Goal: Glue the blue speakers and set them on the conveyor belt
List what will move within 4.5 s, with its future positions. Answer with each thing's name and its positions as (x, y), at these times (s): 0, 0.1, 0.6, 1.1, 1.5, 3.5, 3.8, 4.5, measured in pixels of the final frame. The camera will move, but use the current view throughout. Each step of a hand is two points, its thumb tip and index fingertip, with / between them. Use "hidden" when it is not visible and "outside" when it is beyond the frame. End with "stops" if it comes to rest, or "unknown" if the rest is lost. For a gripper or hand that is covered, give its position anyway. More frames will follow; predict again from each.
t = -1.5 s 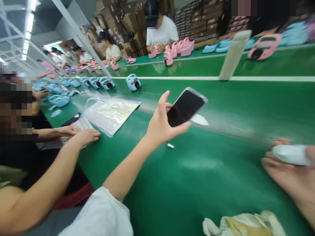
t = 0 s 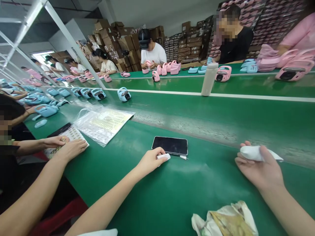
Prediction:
small white paper scrap: (164, 157) (163, 157) (166, 150) (176, 157) (174, 159) hidden (174, 163) (174, 163)
white glue tube: (258, 153) (259, 154) (261, 154) (259, 153) (259, 152) (268, 142) (271, 147) (296, 190)
left hand: (167, 158)/(165, 159) (164, 161)/(163, 160) (168, 155)/(171, 139) (177, 163)/(177, 144) (172, 157)/(175, 155) (227, 170)/(217, 138) outside/(302, 134) unknown
right hand: (258, 149)/(249, 144) (258, 149)/(249, 144) (260, 149)/(251, 145) (258, 145)/(249, 143) (259, 144)/(248, 143) (272, 138)/(256, 134) unknown

